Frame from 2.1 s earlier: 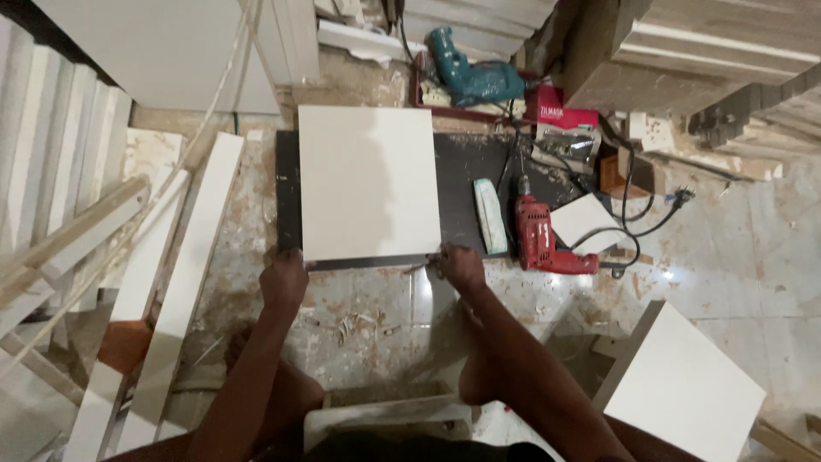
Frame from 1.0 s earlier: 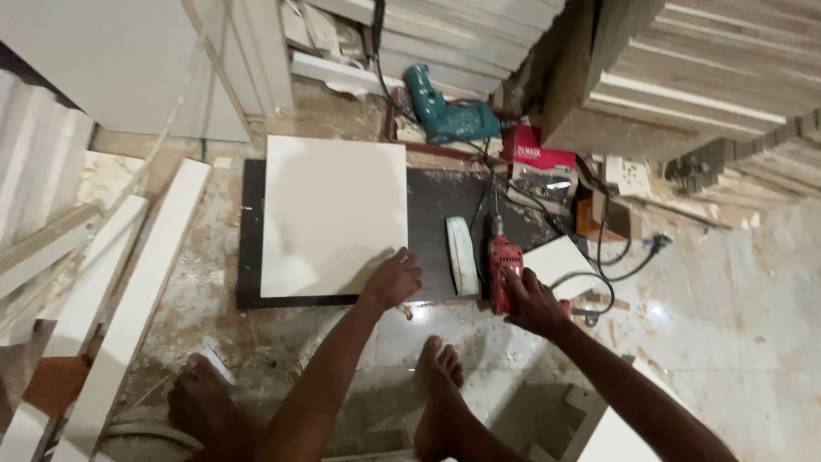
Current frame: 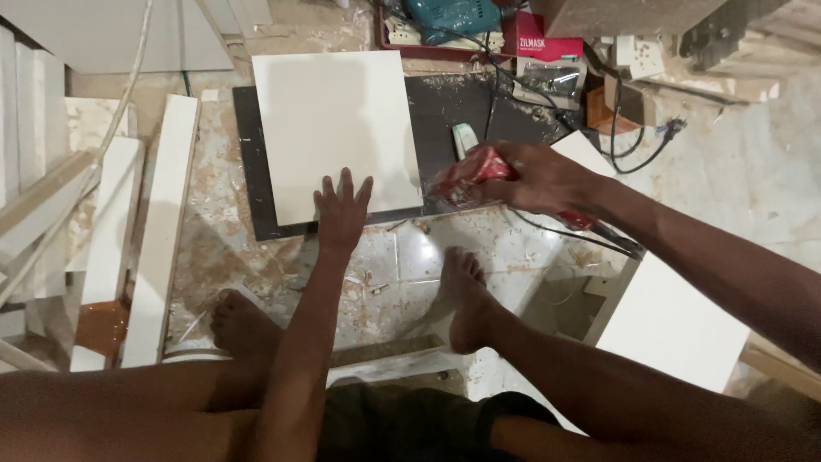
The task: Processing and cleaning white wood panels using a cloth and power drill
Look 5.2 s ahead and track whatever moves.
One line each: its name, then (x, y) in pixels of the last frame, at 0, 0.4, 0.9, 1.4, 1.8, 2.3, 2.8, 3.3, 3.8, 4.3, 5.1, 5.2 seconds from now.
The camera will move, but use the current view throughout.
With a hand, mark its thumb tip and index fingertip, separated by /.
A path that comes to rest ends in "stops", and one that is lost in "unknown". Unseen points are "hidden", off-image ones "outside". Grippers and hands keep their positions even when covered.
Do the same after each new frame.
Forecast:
red power drill: (477, 173) (452, 171) (450, 171) (453, 172) (452, 175) (445, 173) (441, 173) (440, 174) (460, 163) (456, 161) (449, 161) (449, 162)
right hand: (467, 191)/(475, 168) (444, 194)/(449, 165) (445, 194)/(448, 166) (446, 193)/(452, 164) (447, 202)/(448, 164) (431, 200)/(438, 168) (432, 198)/(437, 171) (430, 193)/(437, 167) (450, 190)/(455, 156) (448, 188)/(453, 153) (438, 187)/(448, 156) (435, 185)/(449, 154)

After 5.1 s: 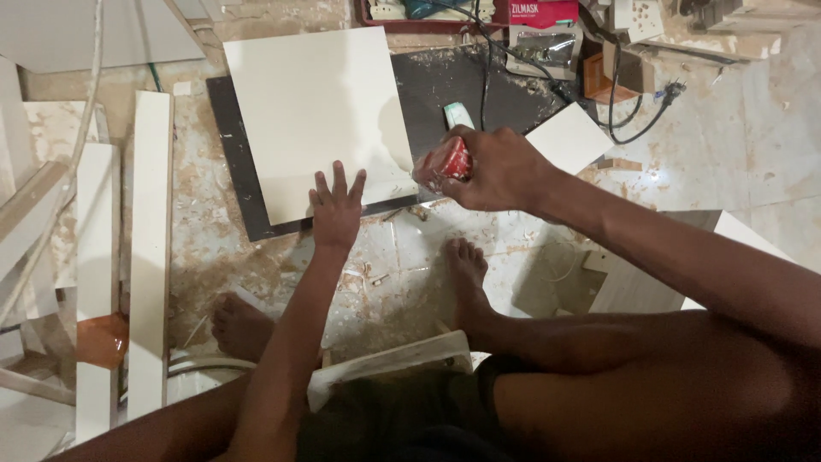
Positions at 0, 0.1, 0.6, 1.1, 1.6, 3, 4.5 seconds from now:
red power drill: (449, 163) (450, 165) (436, 162) (441, 161) (439, 158) (239, 222) (238, 230)
left hand: (363, 207)/(366, 169) (362, 206)/(366, 168) (363, 195)/(364, 168) (364, 203)/(368, 167) (362, 202)/(367, 167) (320, 210)/(316, 215) (315, 217)/(318, 225)
right hand: (437, 189)/(447, 153) (434, 187)/(447, 151) (424, 184)/(437, 150) (427, 181)/(438, 154) (422, 181)/(441, 157) (240, 257)/(233, 204) (237, 250)/(235, 202)

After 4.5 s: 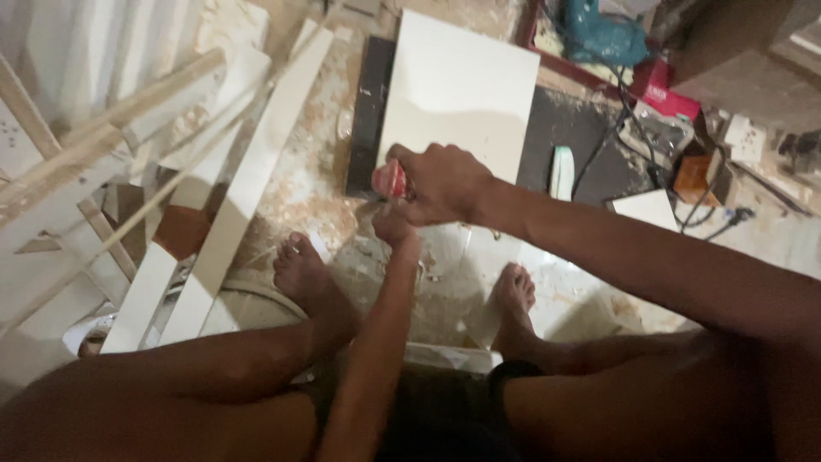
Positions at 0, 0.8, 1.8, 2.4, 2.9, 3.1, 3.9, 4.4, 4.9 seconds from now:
red power drill: (391, 178) (430, 166) (430, 160) (409, 140) (417, 132) (442, 148) (695, 160) (655, 221) (685, 209)
left hand: (402, 189)/(397, 197) (419, 181)/(405, 186) (415, 182)/(402, 187) (394, 183)/(388, 188) (398, 189)/(391, 193) (399, 186)/(398, 190) (414, 184)/(407, 192) (563, 163)/(561, 172) (561, 172)/(543, 166)
right hand: (389, 196)/(393, 152) (403, 177)/(415, 129) (404, 174)/(417, 125) (398, 178)/(403, 131) (403, 172)/(408, 130) (403, 177)/(414, 137) (515, 184)/(507, 131) (558, 264)/(574, 205) (584, 206)/(612, 190)

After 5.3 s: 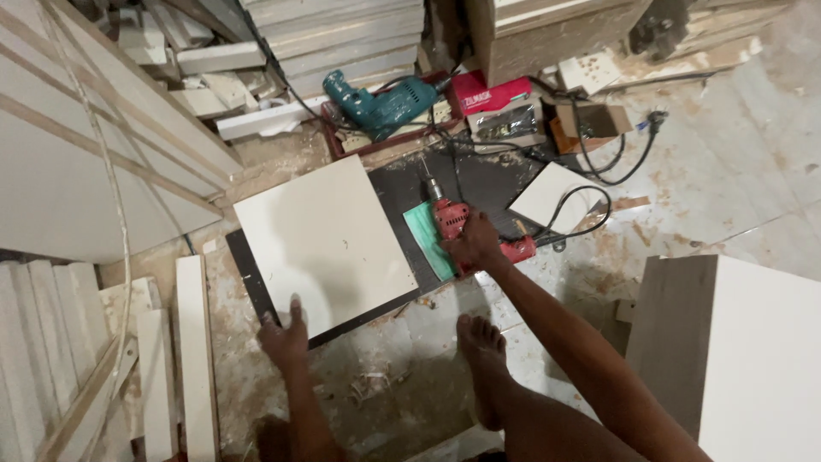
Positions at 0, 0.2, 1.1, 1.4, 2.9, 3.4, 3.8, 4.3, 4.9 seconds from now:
white wood panel: (326, 245) (324, 244) (322, 261) (372, 162) outside outside hidden hidden hidden
white wood panel: (767, 366) (767, 366) (767, 366) (767, 366) (767, 366) (767, 366) (788, 403) (818, 418) (543, 247)
right hand: (440, 245)/(470, 215) (436, 248)/(468, 212) (379, 251)/(418, 249) (518, 222)/(547, 186) outside (710, 101)/(742, 23) outside outside (664, 261)/(657, 219)

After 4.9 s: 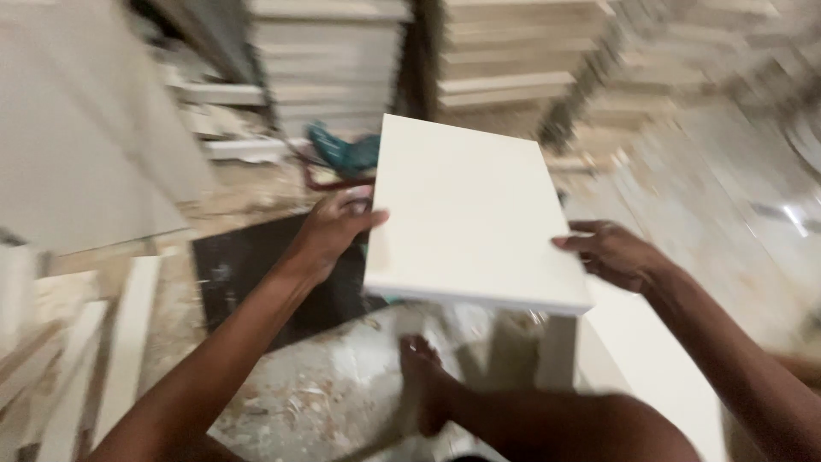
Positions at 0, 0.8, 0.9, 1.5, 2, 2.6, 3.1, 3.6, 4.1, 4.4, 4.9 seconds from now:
white wood panel: (470, 216) (273, 244) (274, 242) (276, 256) (280, 259) (282, 262) (286, 259) (287, 262) (281, 258) stops
green and white face mask: (380, 264) (380, 264) (380, 264) (380, 264) (380, 264) (380, 264) (380, 264) (380, 264) (383, 252) (380, 252) (303, 281)
left hand: (398, 212)/(377, 189) (235, 261)/(226, 259) (234, 253)/(229, 257) (228, 264)/(226, 271) (220, 256)/(229, 249) (242, 349)/(219, 341) (250, 346)/(229, 342) (252, 348)/(229, 341) (267, 348)/(232, 313) (236, 343)/(193, 324) (194, 351)/(162, 347)
right hand: (550, 244)/(550, 226) (335, 224)/(334, 216) (330, 220)/(333, 213) (332, 232)/(330, 227) (345, 234)/(338, 218) (353, 311)/(363, 301) (361, 309)/(370, 301) (365, 309)/(370, 300) (389, 279)/(394, 278) (391, 249)/(391, 246) (285, 321)/(288, 298)

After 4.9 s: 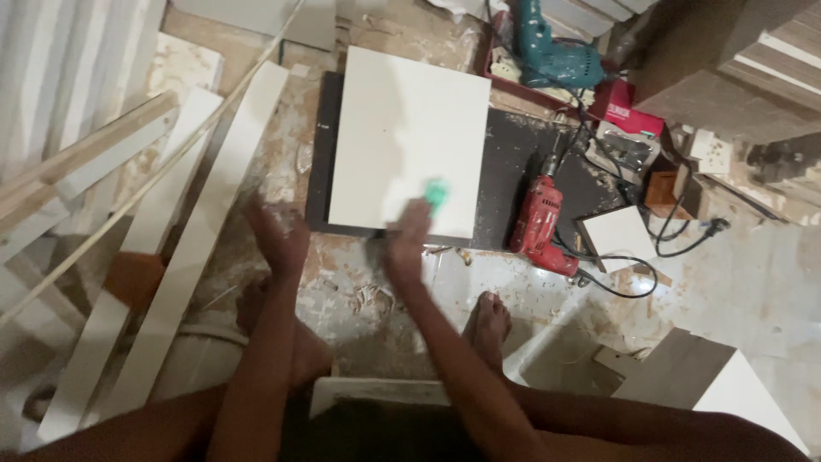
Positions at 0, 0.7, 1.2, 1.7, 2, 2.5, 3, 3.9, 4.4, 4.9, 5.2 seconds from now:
red power drill: (539, 222) (539, 222) (539, 222) (539, 222) (539, 222) (541, 218) (562, 209) (540, 247) (539, 245) (533, 241) (524, 243)
green and white face mask: (435, 196) (517, 139) (443, 60) (441, 58) (506, 147) (527, 174) stops
left hand: (293, 210)/(266, 193) (436, 250)/(431, 199) (422, 281)/(448, 216) (420, 283)/(444, 219) (417, 285)/(444, 221) (423, 261)/(444, 220) (417, 226)/(430, 217) stops
right hand: (391, 225)/(406, 203) (502, 191)/(502, 157) (398, 103)/(418, 72) (431, 105)/(438, 74) (476, 196)/(477, 172) (515, 263)/(546, 203) (549, 243)/(563, 195) (532, 268)/(550, 259) (539, 274)/(546, 257) (521, 273)/(526, 234) (505, 264)/(512, 229)

